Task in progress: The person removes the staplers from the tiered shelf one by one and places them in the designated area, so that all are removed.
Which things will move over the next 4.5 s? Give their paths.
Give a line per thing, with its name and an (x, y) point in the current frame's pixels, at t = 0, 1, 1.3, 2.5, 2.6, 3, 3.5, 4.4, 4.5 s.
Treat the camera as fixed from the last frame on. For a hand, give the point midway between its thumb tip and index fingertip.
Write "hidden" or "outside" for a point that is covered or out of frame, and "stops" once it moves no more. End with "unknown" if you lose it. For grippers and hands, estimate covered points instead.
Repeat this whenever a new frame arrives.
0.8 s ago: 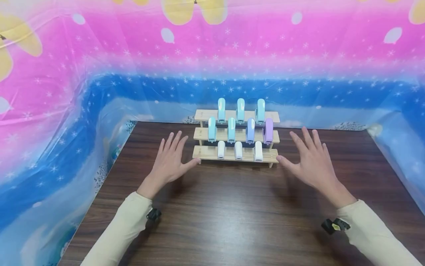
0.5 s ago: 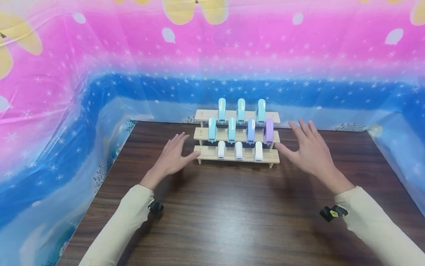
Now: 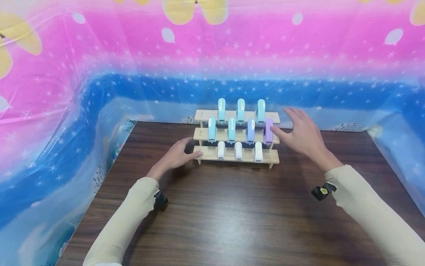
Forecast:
mint green stapler: (261, 111) (261, 111) (261, 110) (264, 104) (265, 103) (274, 104) (288, 111) (293, 135) (292, 137)
right hand: (267, 117) (252, 112) (250, 113) (254, 106) (256, 105) (264, 106) (277, 113) (284, 134) (283, 136)

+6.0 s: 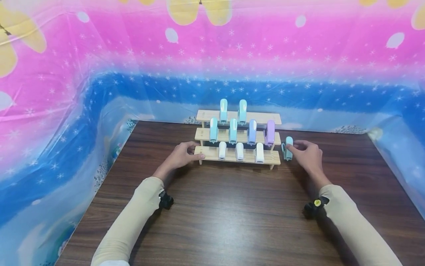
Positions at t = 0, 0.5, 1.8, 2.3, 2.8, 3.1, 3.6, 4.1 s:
mint green stapler: (242, 111) (242, 111) (242, 111) (242, 111) (242, 111) (242, 111) (242, 108) (251, 104)
right hand: (282, 142) (283, 131) (246, 112) (237, 113) (234, 114) (234, 114) (234, 112) (241, 108)

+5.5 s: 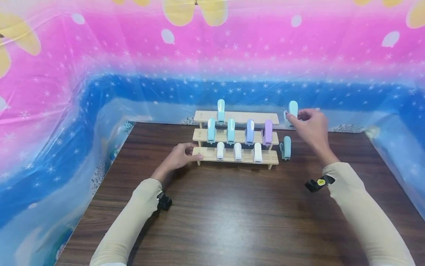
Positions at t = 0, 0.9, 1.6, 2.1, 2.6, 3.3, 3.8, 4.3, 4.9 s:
mint green stapler: (292, 113) (301, 138) (297, 147) stops
right hand: (280, 116) (292, 137) (290, 146) (289, 148) (291, 141) (280, 121) (264, 115) (246, 112) (225, 112)

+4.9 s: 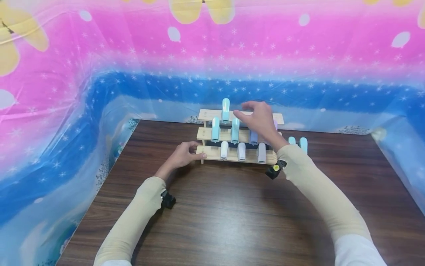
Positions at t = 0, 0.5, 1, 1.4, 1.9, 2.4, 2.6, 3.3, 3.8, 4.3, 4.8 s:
mint green stapler: (226, 109) (226, 109) (226, 110) (225, 110) (225, 108) (229, 102) (233, 101) (251, 100) (267, 102) (285, 104) (300, 114)
right hand: (230, 111) (222, 111) (218, 114) (218, 116) (217, 114) (222, 106) (226, 105) (242, 104) (257, 105) (273, 108) (287, 116)

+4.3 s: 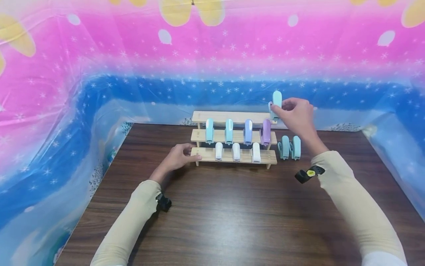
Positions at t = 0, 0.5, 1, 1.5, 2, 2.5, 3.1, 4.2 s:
mint green stapler: (276, 104) (292, 113) (304, 123) (310, 133) (310, 143) (307, 148) stops
right hand: (266, 107) (280, 116) (293, 124) (299, 133) (300, 141) (298, 147) (300, 143) (279, 129)

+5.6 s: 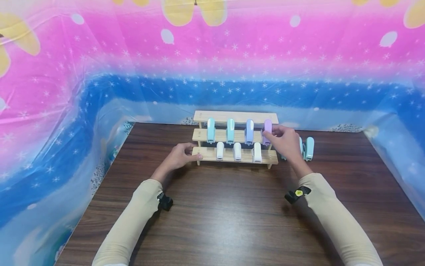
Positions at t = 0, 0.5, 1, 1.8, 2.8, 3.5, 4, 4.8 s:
lilac purple stapler: (268, 131) (269, 131) (273, 131) (293, 130) (321, 134) (324, 142) (321, 147) (319, 149)
right hand: (258, 132) (261, 131) (265, 132) (284, 130) (311, 131) (315, 139) (312, 144) (311, 147)

